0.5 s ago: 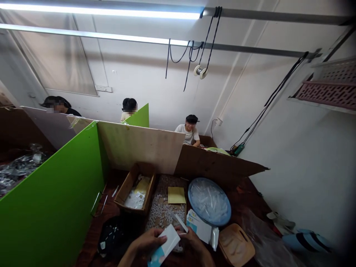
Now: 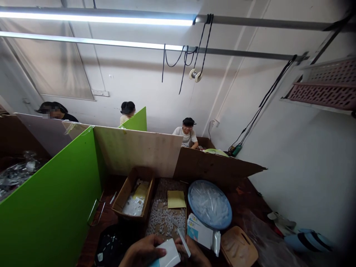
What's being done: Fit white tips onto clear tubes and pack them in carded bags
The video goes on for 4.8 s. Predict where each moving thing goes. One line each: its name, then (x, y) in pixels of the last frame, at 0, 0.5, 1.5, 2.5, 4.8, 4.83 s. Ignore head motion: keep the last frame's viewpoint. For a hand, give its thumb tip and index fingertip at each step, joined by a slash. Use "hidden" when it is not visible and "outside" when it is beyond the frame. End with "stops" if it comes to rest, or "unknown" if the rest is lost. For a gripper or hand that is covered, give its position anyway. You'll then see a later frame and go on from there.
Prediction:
clear bag with white and blue card: (166, 255) (163, 247) (167, 235) (165, 229) (165, 249) (164, 252)
clear tube with white tip: (184, 243) (182, 245) (190, 217) (188, 201) hidden hidden
left hand: (165, 254)/(164, 255) (165, 240)/(165, 239) (171, 232)/(171, 221) (166, 226)/(164, 213) (169, 222)/(174, 221) (169, 222)/(174, 221)
right hand: (174, 247)/(175, 248) (168, 242)/(166, 234) (177, 219)/(178, 223) (196, 193)/(192, 192) (169, 223)/(164, 221) (168, 222)/(164, 222)

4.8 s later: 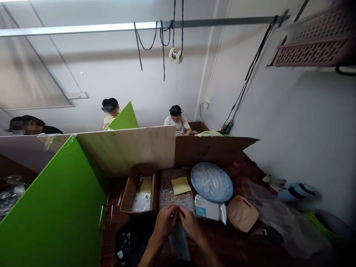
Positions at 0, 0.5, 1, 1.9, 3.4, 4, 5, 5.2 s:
clear bag with white and blue card: (178, 237) (177, 232) (174, 228) (176, 221) (178, 216) (174, 211) (174, 213) (172, 215)
left hand: (177, 210)/(182, 208) (173, 208)/(173, 209) (167, 206)/(166, 207) (168, 202)/(172, 203) (136, 188)/(135, 192) (169, 211)/(169, 202) (169, 205)/(169, 204) (168, 206)/(168, 206)
right hand: (177, 210)/(172, 211) (173, 209)/(169, 211) (169, 206)/(164, 209) (172, 201)/(166, 201) (181, 199)/(177, 200) (179, 200)/(175, 199) (180, 203)/(178, 205) (181, 205)/(180, 209)

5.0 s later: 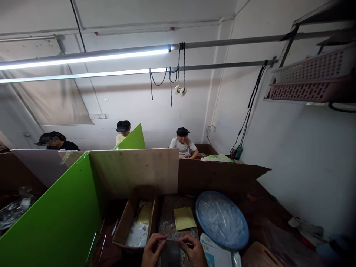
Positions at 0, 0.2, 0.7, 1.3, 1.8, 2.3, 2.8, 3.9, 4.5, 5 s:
clear bag with white and blue card: (171, 253) (169, 256) (172, 237) (172, 223) (171, 223) (171, 225) (171, 227) (171, 235) (178, 235) (182, 237)
left hand: (166, 240)/(167, 239) (165, 241)/(165, 242) (164, 238)/(164, 245) (165, 237)/(166, 244) (163, 233)/(161, 248) (164, 235)/(162, 251) (164, 235)/(162, 252) (160, 232)/(161, 249) (171, 261)/(168, 226) (165, 256)/(184, 244)
right hand: (179, 239)/(177, 243) (179, 242)/(179, 248) (182, 236)/(182, 246) (184, 233)/(184, 242) (181, 235)/(182, 244) (184, 236)/(185, 250) (183, 237)/(185, 251) (180, 235)/(177, 247) (183, 237)/(182, 252) (185, 235)/(187, 253)

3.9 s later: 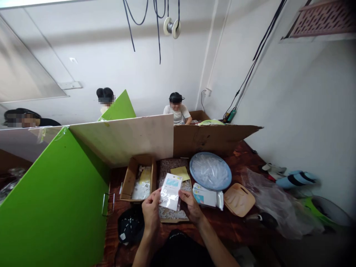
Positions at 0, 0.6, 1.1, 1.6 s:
clear bag with white and blue card: (170, 191) (176, 190) (180, 192) (184, 194)
left hand: (160, 191)/(162, 202) (172, 209)/(167, 185) (166, 207)/(182, 196) (178, 207)/(187, 197)
right hand: (179, 190)/(176, 199) (181, 191)/(181, 201) (184, 190)/(185, 202) (186, 190)/(185, 202)

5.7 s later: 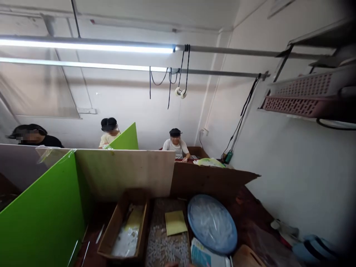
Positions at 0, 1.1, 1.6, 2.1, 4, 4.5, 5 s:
clear bag with white and blue card: hidden hidden hidden hidden (201, 260) (198, 257) (195, 254)
stack of carded bags: (210, 257) (210, 257) (210, 257) (210, 257) (218, 253) (214, 255) (210, 257)

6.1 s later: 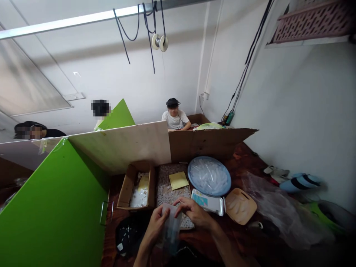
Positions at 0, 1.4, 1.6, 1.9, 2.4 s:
clear bag with white and blue card: (170, 228) hidden hidden (179, 222) (176, 224)
left hand: (170, 208)/(173, 212) (177, 210)/(180, 206) (177, 211)/(180, 207) (177, 211)/(180, 210) (176, 212)/(178, 215)

